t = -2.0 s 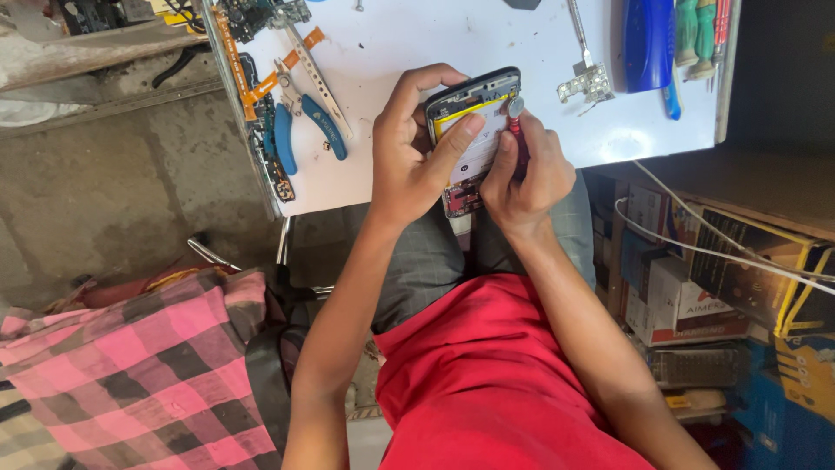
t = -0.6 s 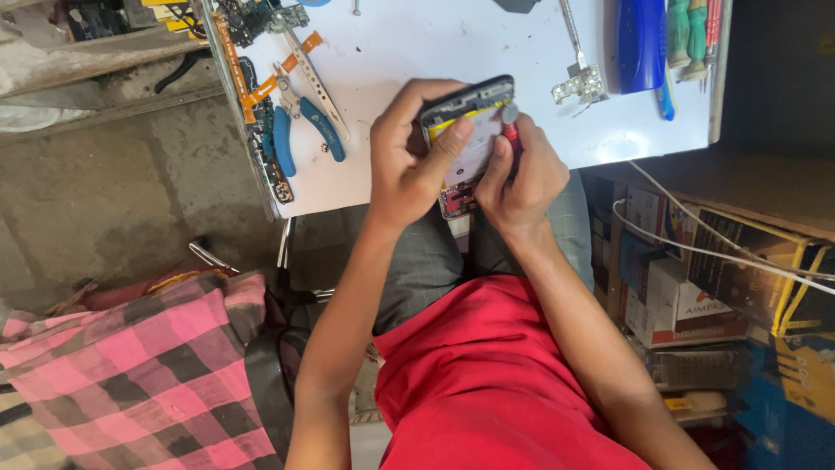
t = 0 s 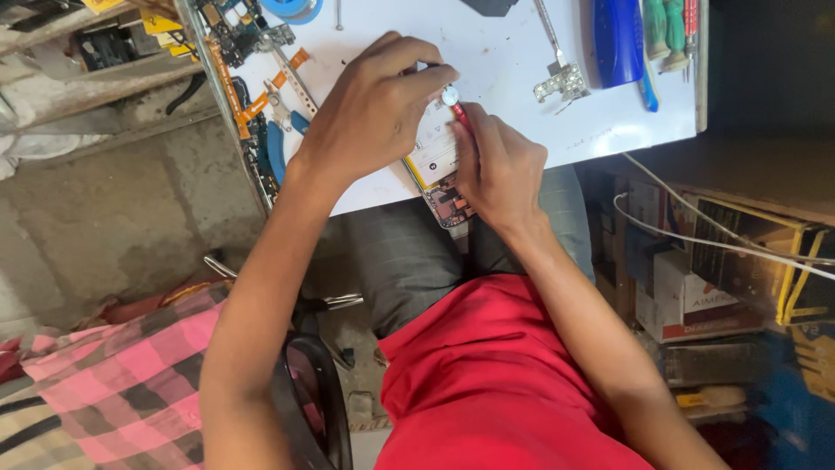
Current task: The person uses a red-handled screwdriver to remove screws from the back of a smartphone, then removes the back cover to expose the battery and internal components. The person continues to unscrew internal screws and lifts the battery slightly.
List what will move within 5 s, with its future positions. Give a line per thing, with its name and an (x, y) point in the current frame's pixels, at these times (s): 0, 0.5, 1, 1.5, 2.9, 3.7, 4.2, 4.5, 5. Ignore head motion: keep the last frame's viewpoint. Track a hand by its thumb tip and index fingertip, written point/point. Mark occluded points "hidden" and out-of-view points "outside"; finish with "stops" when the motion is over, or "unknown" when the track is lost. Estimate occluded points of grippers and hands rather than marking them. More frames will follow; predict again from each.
opened smartphone with yellow-edged battery: (434, 150) (436, 146) (443, 137) (437, 137) stops
red-handled tool with round metal tip: (461, 115) (455, 104) (462, 100) (461, 108) (457, 101) (460, 95) stops
left hand: (422, 91)/(448, 73) (437, 57)/(428, 73) (442, 48)/(421, 65) (421, 40)/(422, 57) (429, 50)/(409, 70) (453, 67)/(432, 80) (412, 48)/(396, 51) (414, 79)/(392, 66) (400, 86)/(387, 75)
right hand: (456, 122)/(464, 104) (454, 115)/(458, 94) (466, 112)/(472, 94) (466, 119)/(467, 96) (459, 114)/(462, 92) (464, 106)/(472, 98) (466, 106)/(472, 89) stops

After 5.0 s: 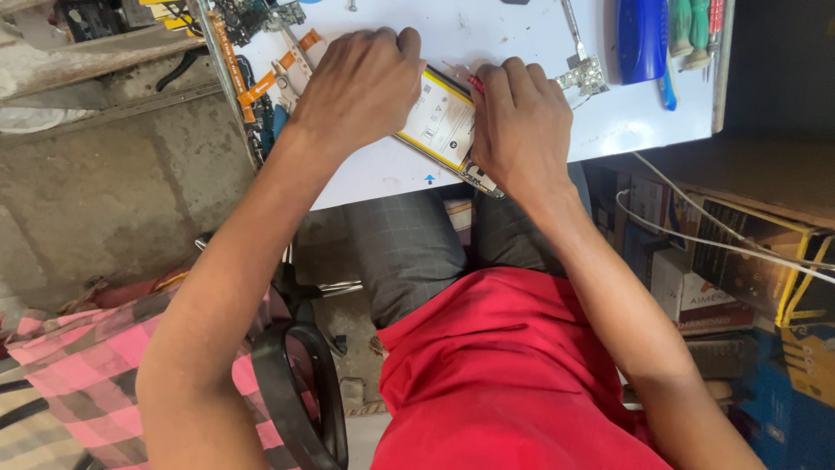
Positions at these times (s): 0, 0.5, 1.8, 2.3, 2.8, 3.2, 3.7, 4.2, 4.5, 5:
opened smartphone with yellow-edged battery: (441, 121) (447, 119) (450, 95) (459, 92) (462, 97) (468, 98) stops
red-handled tool with round metal tip: (476, 82) (485, 84) (512, 22) (516, 25) (506, 24) stops
left hand: (408, 73)/(394, 60) (417, 59)/(397, 61) (443, 64)/(409, 23) (464, 73)/(426, 21) (467, 83)/(445, 31) (470, 90)/(448, 34) (476, 93)/(447, 39) stops
right hand: (478, 95)/(485, 78) (484, 86)/(491, 74) (507, 40)/(523, 17) (521, 50)/(529, 22) (469, 57)/outside (467, 56)/(493, 7) (470, 47)/(492, 20) (469, 68)/(491, 25) (463, 67)/(485, 31) (467, 63)/(491, 26)

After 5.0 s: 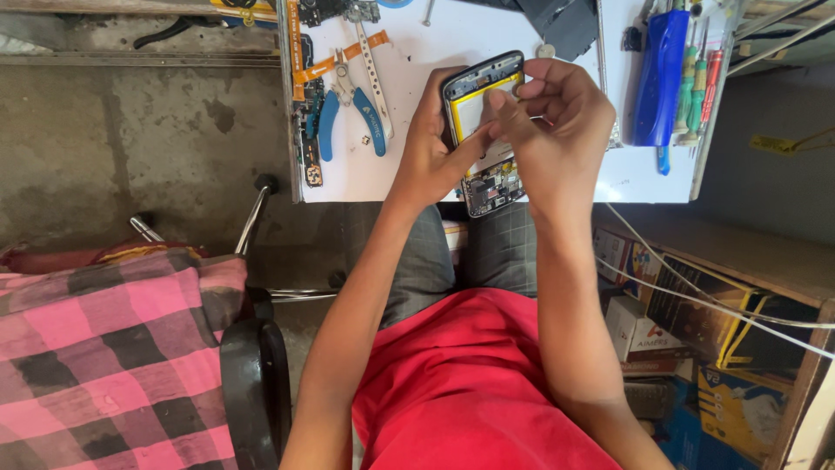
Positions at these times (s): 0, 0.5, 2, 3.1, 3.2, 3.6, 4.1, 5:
left hand: (492, 131)/(479, 76) (496, 128)/(478, 79) (497, 122)/(477, 84) (494, 115)/(478, 74) (494, 115)/(479, 73) (493, 118)/(482, 68) (493, 127)/(487, 79) (484, 132)/(481, 55)
right hand: (497, 99)/(523, 73) (514, 74)/(524, 75) (508, 51)/(531, 72) (511, 75)/(505, 57) (518, 75)/(508, 56) (511, 78)/(508, 59) (463, 82)/(495, 62) (482, 85)/(500, 66)

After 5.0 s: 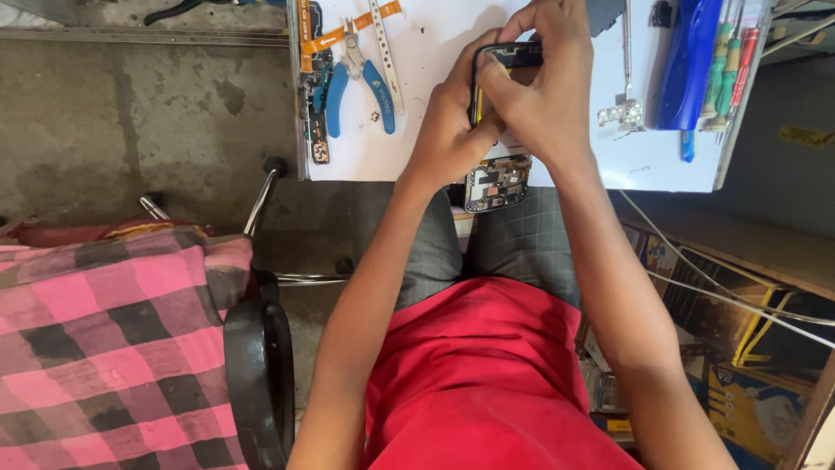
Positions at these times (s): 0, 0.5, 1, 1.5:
opened smartphone with yellow-edged battery: (502, 127) (503, 127) (507, 129) (515, 147)
left hand: (498, 116)/(498, 33) (505, 113)/(499, 39) (516, 119)/(504, 84) (518, 152)/(513, 120)
right hand: (498, 64)/(518, 45) (492, 62)/(514, 47) (523, 90)/(545, 48) (536, 134)/(554, 116)

